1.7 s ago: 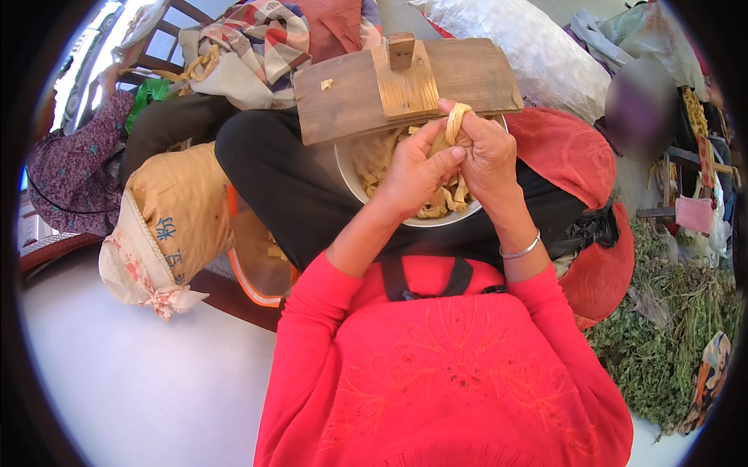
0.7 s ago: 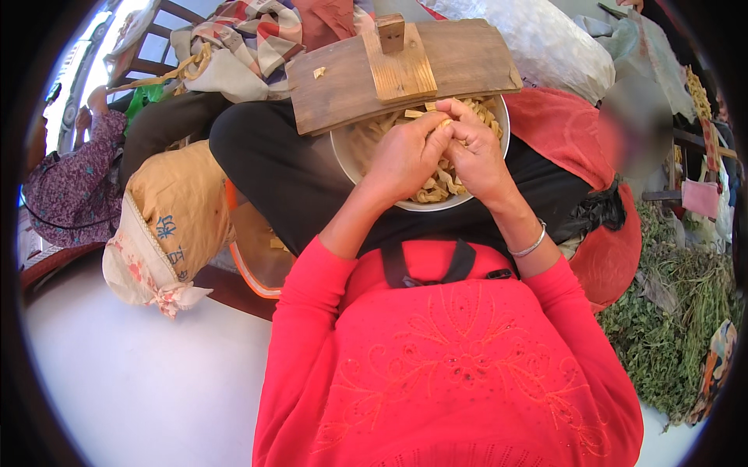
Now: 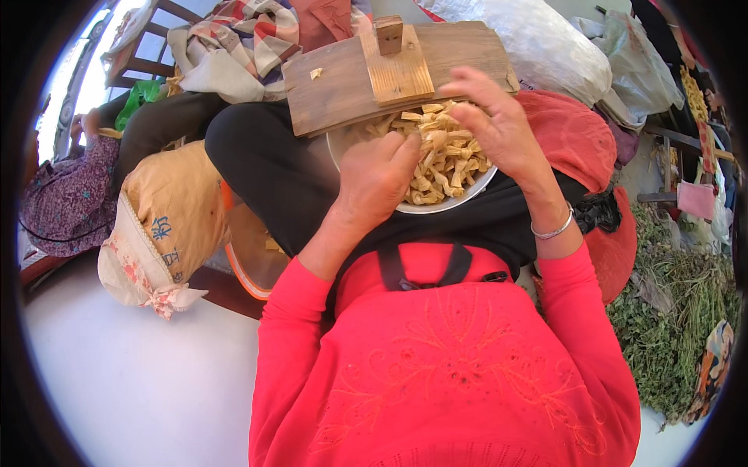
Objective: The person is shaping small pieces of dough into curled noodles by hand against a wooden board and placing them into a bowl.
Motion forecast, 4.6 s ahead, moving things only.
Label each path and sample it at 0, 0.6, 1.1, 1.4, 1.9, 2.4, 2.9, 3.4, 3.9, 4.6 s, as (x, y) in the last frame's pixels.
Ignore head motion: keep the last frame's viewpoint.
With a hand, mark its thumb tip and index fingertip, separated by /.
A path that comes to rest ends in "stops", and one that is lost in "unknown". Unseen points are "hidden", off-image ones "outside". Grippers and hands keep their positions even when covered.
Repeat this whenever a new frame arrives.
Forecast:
long pale yellow dough strip: (428, 142) (434, 119) (435, 129) (441, 142) (439, 136) (401, 78) (401, 99) (414, 185) (584, 287) (446, 148)
left hand: (418, 154)/(420, 138) (427, 132)/(430, 127) (426, 137)/(428, 155) (432, 153)/(433, 178) (424, 135)/(426, 145) (384, 81)/(387, 81) (389, 94)/(388, 100) (421, 127)/(420, 142) (539, 272)/(561, 193) (432, 158)/(444, 135)
right hand: (454, 111)/(450, 93) (456, 110)/(455, 96) (447, 143)/(445, 124) (456, 152)/(451, 142) (458, 138)/(449, 126) (430, 74)/(425, 75) (429, 89)/(432, 81) (430, 193)/(430, 203) (548, 215)/(567, 183) (443, 142)/(431, 152)

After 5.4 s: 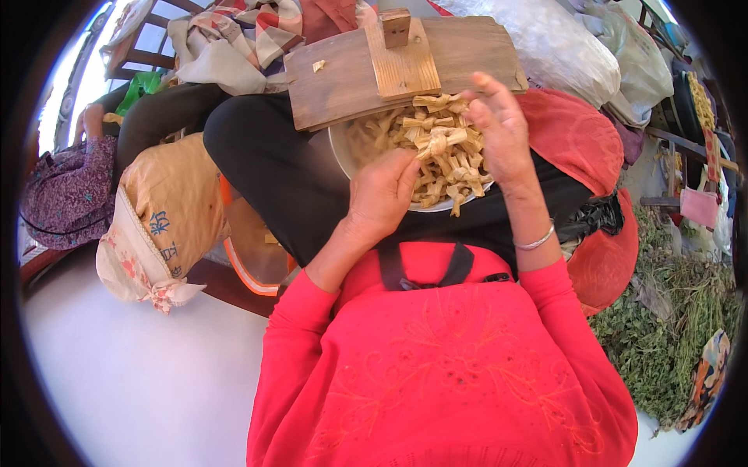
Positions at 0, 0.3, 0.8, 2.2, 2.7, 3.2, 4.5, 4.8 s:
long pale yellow dough strip: (432, 146) (432, 125) (402, 73) (469, 119) (454, 147) (441, 125) (404, 70) (397, 84)
left hand: (416, 160)/(417, 159) (425, 131)/(421, 131) (385, 72)/(390, 74) (469, 153)/(477, 129) (442, 156)/(442, 143) (433, 120)/(427, 123) (382, 71)/(382, 73) (386, 84)/(382, 87)
right hand: (471, 102)/(467, 90) (446, 111)/(443, 115) (428, 66)/(428, 71) (462, 124)/(450, 103) (447, 139)/(434, 154) (451, 131)/(450, 123) (428, 65)/(427, 63) (445, 82)/(447, 74)

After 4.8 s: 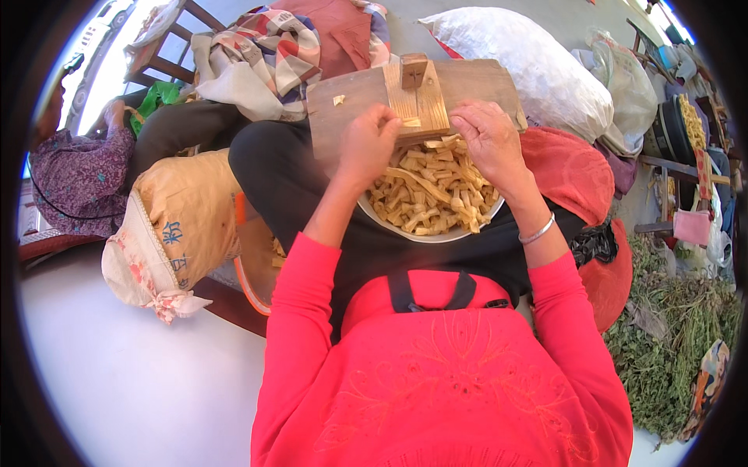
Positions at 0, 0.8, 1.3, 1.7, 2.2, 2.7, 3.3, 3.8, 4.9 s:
long pale yellow dough strip: (410, 123) (508, 192) (457, 195) (460, 175) (447, 202) (445, 166) (419, 102) (400, 125) (484, 147)
left hand: (400, 122)/(396, 125) (492, 226)/(501, 187) (441, 198)/(452, 182) (456, 191)/(457, 165) (432, 199)/(436, 212) (432, 170)/(423, 174) (396, 104)/(400, 105) (394, 123)/(393, 127) (491, 172)/(493, 159)
right hand: (454, 123)/(457, 116) (481, 196)/(477, 168) (448, 190)/(441, 199) (455, 178)/(446, 176) (512, 130)/(507, 122) (466, 175)/(472, 188) (468, 106)/(471, 117) (469, 136)/(474, 118) (480, 145)/(474, 122)

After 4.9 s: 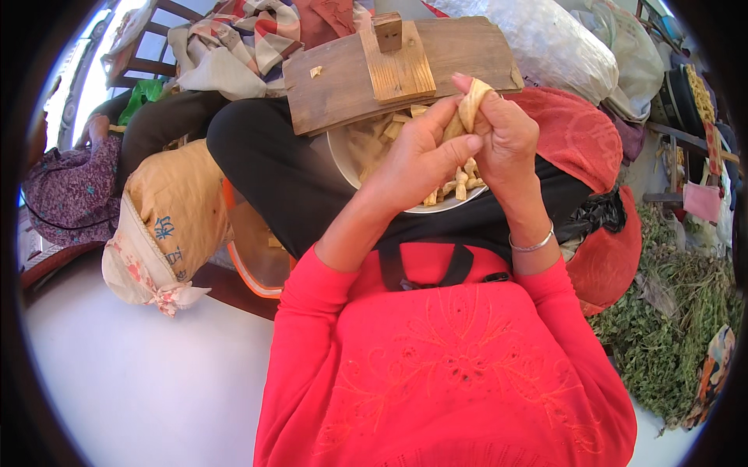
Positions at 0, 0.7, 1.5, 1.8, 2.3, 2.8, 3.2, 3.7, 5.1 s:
long pale yellow dough strip: (470, 107) (450, 146) (461, 128) (431, 125) (407, 81) (376, 76) (423, 104) (466, 138) (430, 153)
left hand: (479, 135)/(482, 120) (437, 155)/(446, 131) (436, 150)/(450, 165) (417, 141)/(414, 137) (384, 85)/(389, 88) (366, 73)/(366, 74) (426, 107)/(426, 112) (439, 125)/(450, 123) (431, 161)/(429, 142)
right hand: (466, 106)/(457, 81) (448, 143)/(431, 146) (468, 97)/(460, 89) (471, 83)/(469, 65) (437, 73)/(432, 72) (438, 72)/(438, 68) (428, 96)/(432, 102) (443, 140)/(427, 132) (434, 150)/(420, 149)

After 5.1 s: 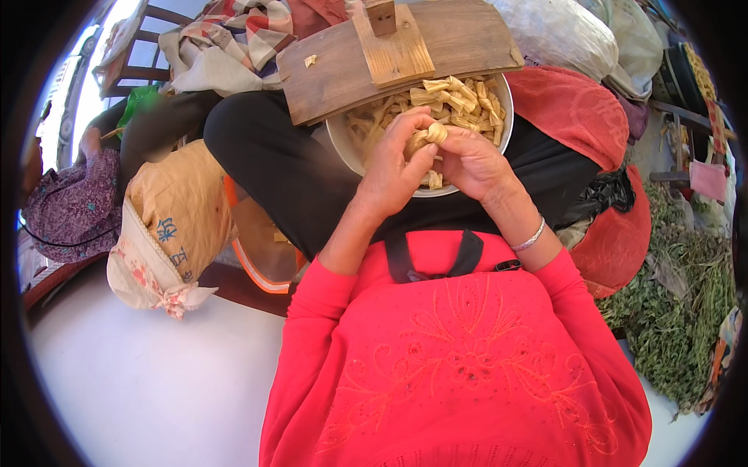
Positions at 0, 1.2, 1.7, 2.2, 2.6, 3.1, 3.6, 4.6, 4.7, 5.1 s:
long pale yellow dough strip: (434, 134) (434, 121) (439, 120) (431, 130) (415, 111) (430, 159) (437, 144) (433, 145) (434, 145) (436, 154)
left hand: (435, 142)/(432, 123) (419, 119)/(428, 121) (423, 130)/(419, 123) (411, 139)/(413, 153) (409, 113)/(428, 122) (427, 156)/(426, 151) (437, 139)/(431, 136) (423, 147)/(420, 137) (425, 150)/(421, 141) (410, 149)/(409, 173)
right hand: (438, 131)/(423, 130) (443, 120)/(439, 112) (466, 87)/(465, 67) (464, 115)/(463, 122) (428, 213)/(405, 201) (439, 164)/(438, 155) (444, 125)/(439, 125) (447, 146)/(435, 143) (449, 146)/(439, 142) (461, 165)/(463, 164)

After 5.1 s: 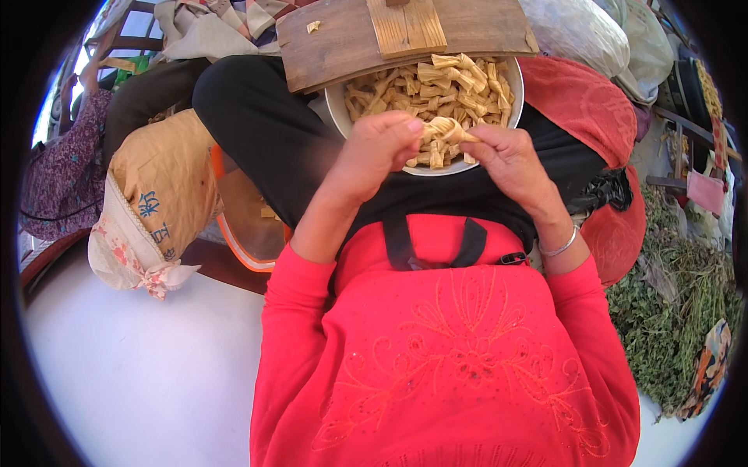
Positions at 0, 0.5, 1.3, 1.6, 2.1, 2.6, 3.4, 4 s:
long pale yellow dough strip: (443, 131) (440, 112) (417, 45) (415, 30) (392, 34) (393, 58) hidden hidden
short knotted dough piece: hidden hidden hidden hidden (458, 51) (483, 77) (473, 82) hidden
left hand: (417, 123)/(413, 148) (436, 118)/(427, 83) (390, 47)/(390, 47) (387, 32)/(389, 32) (376, 33)/(377, 31) (385, 52)/(404, 44) (390, 112)/(389, 88) (484, 121)/(494, 94)
right hand: (467, 145)/(469, 145) (468, 122)/(474, 117) (454, 45)/(451, 43) (447, 30)/(447, 31) (473, 36)/(461, 41) (500, 66)/(472, 62) (488, 120)/(494, 91) (491, 144)/(490, 111)

